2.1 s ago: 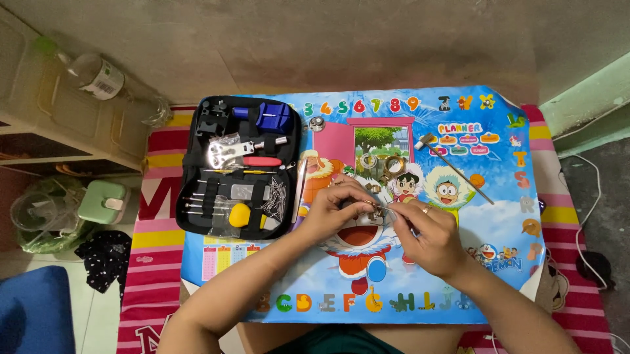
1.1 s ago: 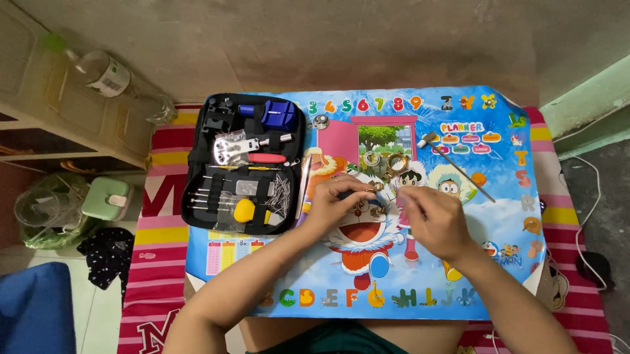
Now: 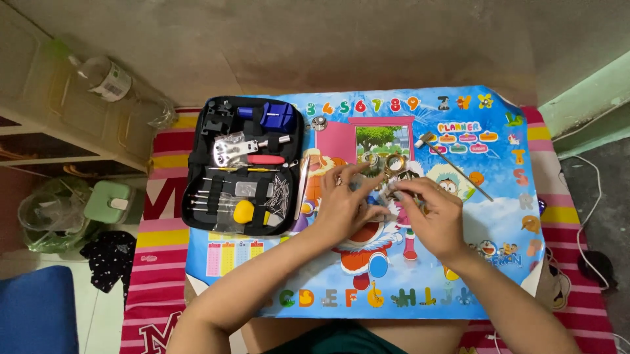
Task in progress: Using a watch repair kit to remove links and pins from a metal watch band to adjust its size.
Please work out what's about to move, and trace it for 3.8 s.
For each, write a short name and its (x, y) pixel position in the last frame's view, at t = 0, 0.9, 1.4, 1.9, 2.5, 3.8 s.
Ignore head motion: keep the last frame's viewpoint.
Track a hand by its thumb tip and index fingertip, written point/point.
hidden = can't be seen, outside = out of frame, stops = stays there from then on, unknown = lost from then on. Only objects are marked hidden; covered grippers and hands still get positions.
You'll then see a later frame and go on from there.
thin metal pin tool: (390, 194) (376, 187) (392, 201) (385, 201) (390, 205) (427, 166)
small metal watch band piece: (382, 195) (370, 186) (375, 195) (372, 198) (376, 203) (356, 195)
left hand: (390, 210)/(384, 177) (367, 185)/(367, 176) (370, 197)/(368, 191) (374, 202)/(372, 195) (378, 207)/(375, 202) (363, 191)/(353, 190)
right hand: (404, 192)/(394, 183) (387, 194)/(377, 190) (398, 204)/(386, 197) (399, 205)/(385, 200) (395, 204)/(383, 200) (427, 164)/(421, 161)

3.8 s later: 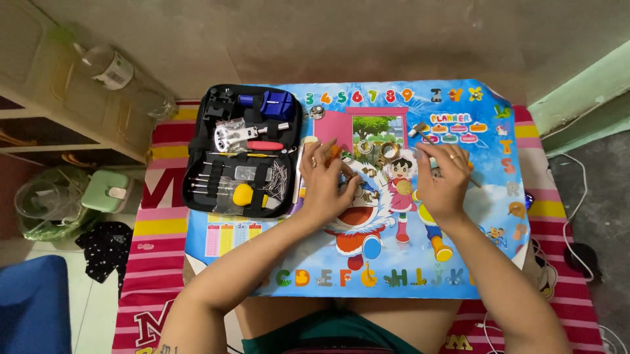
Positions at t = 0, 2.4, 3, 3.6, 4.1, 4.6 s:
pile of metal watch bands and links: (376, 158) (376, 158) (376, 158) (376, 158) (376, 158) (364, 166)
left hand: (359, 176)/(349, 174) outside (10, 328)/(79, 207) (110, 297)/(147, 187) (165, 274)/(189, 180) (134, 320)/(199, 242)
right hand: (420, 148)/(414, 145) (431, 147)/(430, 146) (292, 210)/(283, 199) (295, 207)/(284, 195) (330, 218)/(323, 186) (305, 233)/(304, 186)

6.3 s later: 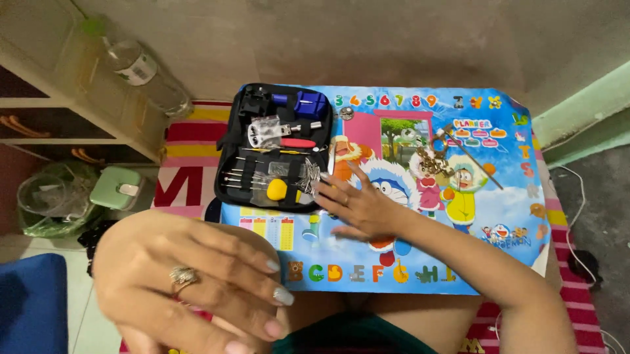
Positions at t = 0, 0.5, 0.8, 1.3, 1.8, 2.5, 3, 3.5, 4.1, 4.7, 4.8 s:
black zippered tool case: (276, 148) (269, 152) (268, 153) (293, 173) (333, 192) (327, 164) (327, 170) (326, 177) (338, 179) (376, 170) (388, 168)
left hand: outside/(244, 343) outside/(231, 325) outside/(262, 294) (274, 216)/(285, 135) (328, 129)/(304, 119) (314, 119)/(290, 117) (283, 181)/(274, 174) (283, 227)/(284, 216) (297, 220)/(293, 215) (305, 229)/(304, 224) (306, 236)/(302, 233)
right hand: (333, 229)/(319, 198) (327, 200)/(320, 190) (331, 199)/(323, 191) (355, 210)/(347, 203) (398, 238)/(391, 227) (346, 238)/(337, 229) (394, 210)/(383, 202) (403, 220)/(386, 218) (369, 147)/(377, 113) (420, 117)/(418, 74) (431, 108)/(433, 60)

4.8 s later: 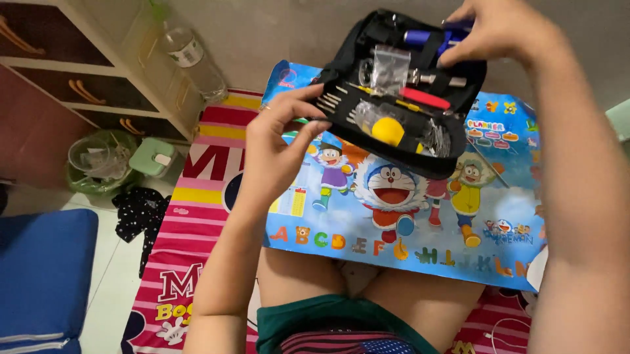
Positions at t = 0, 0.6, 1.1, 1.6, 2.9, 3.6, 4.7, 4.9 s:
black zippered tool case: (402, 94) (311, 152) (286, 164) (283, 157) (342, 102) stops
metal tweezers: hidden hidden hidden (340, 121) (467, 63) (439, 66) (404, 69) (397, 72)
small clear plastic bag: (390, 71) (390, 71) (390, 71) (390, 71) (390, 71) (335, 123) (357, 68) (371, 63)
left hand: (325, 127)/(322, 121) (247, 208)/(246, 202) (239, 220)/(238, 214) (251, 210)/(239, 210) (325, 69)/(316, 39) (344, 128)/(344, 113) (361, 80)/(359, 75) (361, 79)/(365, 69)
right hand: (447, 65)/(455, 23) (349, 117)/(345, 93) (328, 124)/(331, 104) (353, 120)/(354, 119) (476, 79)/(448, 51) (456, 70)/(429, 42) (421, 85)/(399, 67) (405, 79)/(385, 72)

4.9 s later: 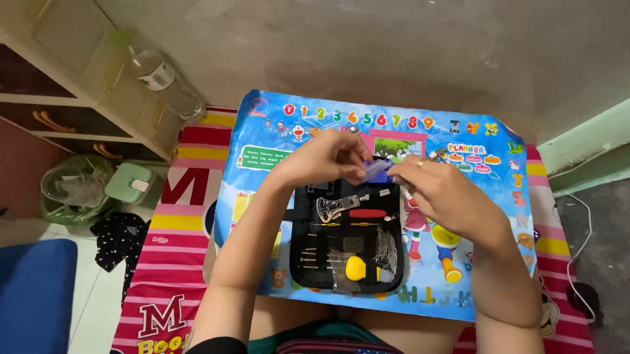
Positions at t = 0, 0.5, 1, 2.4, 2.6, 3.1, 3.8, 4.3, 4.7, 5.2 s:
metal tweezers: (404, 183) hidden hidden (411, 177) (412, 175) (408, 174) (405, 167) (370, 193) (345, 214) (353, 191)
small clear plastic bag: (375, 170) (375, 186) (376, 187) (381, 173) (385, 178) (388, 183) (382, 173) (348, 137) (341, 134) (338, 131)
silver watch case wrench: (343, 205) (343, 205) (343, 205) (343, 205) (343, 205) (343, 205) (343, 205) (343, 205) (325, 217) (331, 189)
left hand: (363, 175)/(368, 162) (374, 199)/(380, 175) (373, 202)/(382, 180) (370, 170)/(362, 176) (378, 182)/(368, 186) (380, 189)/(374, 191) (368, 173)/(363, 177) (327, 138)/(325, 146) (319, 136)/(317, 146) (315, 136)/(313, 146)
right hand: (411, 181)/(389, 171) (398, 192)/(377, 188) (400, 197)/(378, 190) (408, 176)/(396, 174) (400, 171)/(389, 171) (399, 169)/(385, 162) (402, 168)/(389, 163) (372, 192)/(366, 195) (350, 216)/(342, 203) (358, 197)/(358, 184)

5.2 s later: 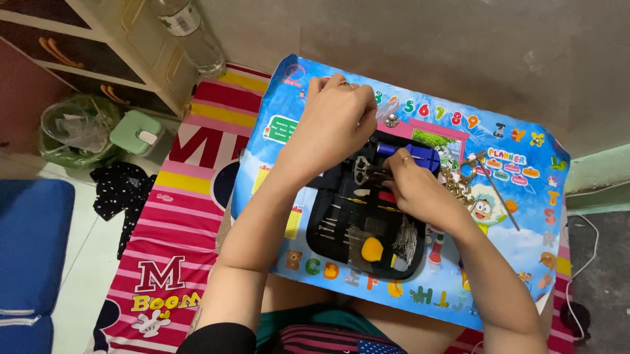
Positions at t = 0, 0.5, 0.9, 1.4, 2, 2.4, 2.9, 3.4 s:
metal tweezers: (384, 177) (390, 162) (398, 169) (393, 165) (473, 160) (457, 168) (467, 155) (438, 173)
small clear plastic bag: (387, 110) (380, 119) (382, 127) (382, 130) (390, 157) (393, 169) (396, 169) (414, 173)
silver watch case wrench: (366, 172) (373, 150) (374, 152) (374, 152) hidden hidden hidden hidden
left hand: (367, 112)/(363, 122) (360, 114)/(359, 116) (358, 121)/(359, 122) (358, 127)/(357, 128) (375, 154)/(365, 153) (382, 170)/(374, 164) (384, 169)/(378, 166) (404, 170)/(394, 165)
right hand: (389, 184)/(391, 171) (394, 168)/(398, 164) (395, 171)/(399, 180) (392, 170)/(391, 170) (455, 164)/(464, 159) (439, 166)/(439, 164) (469, 152)/(453, 156) (425, 172)/(420, 172)

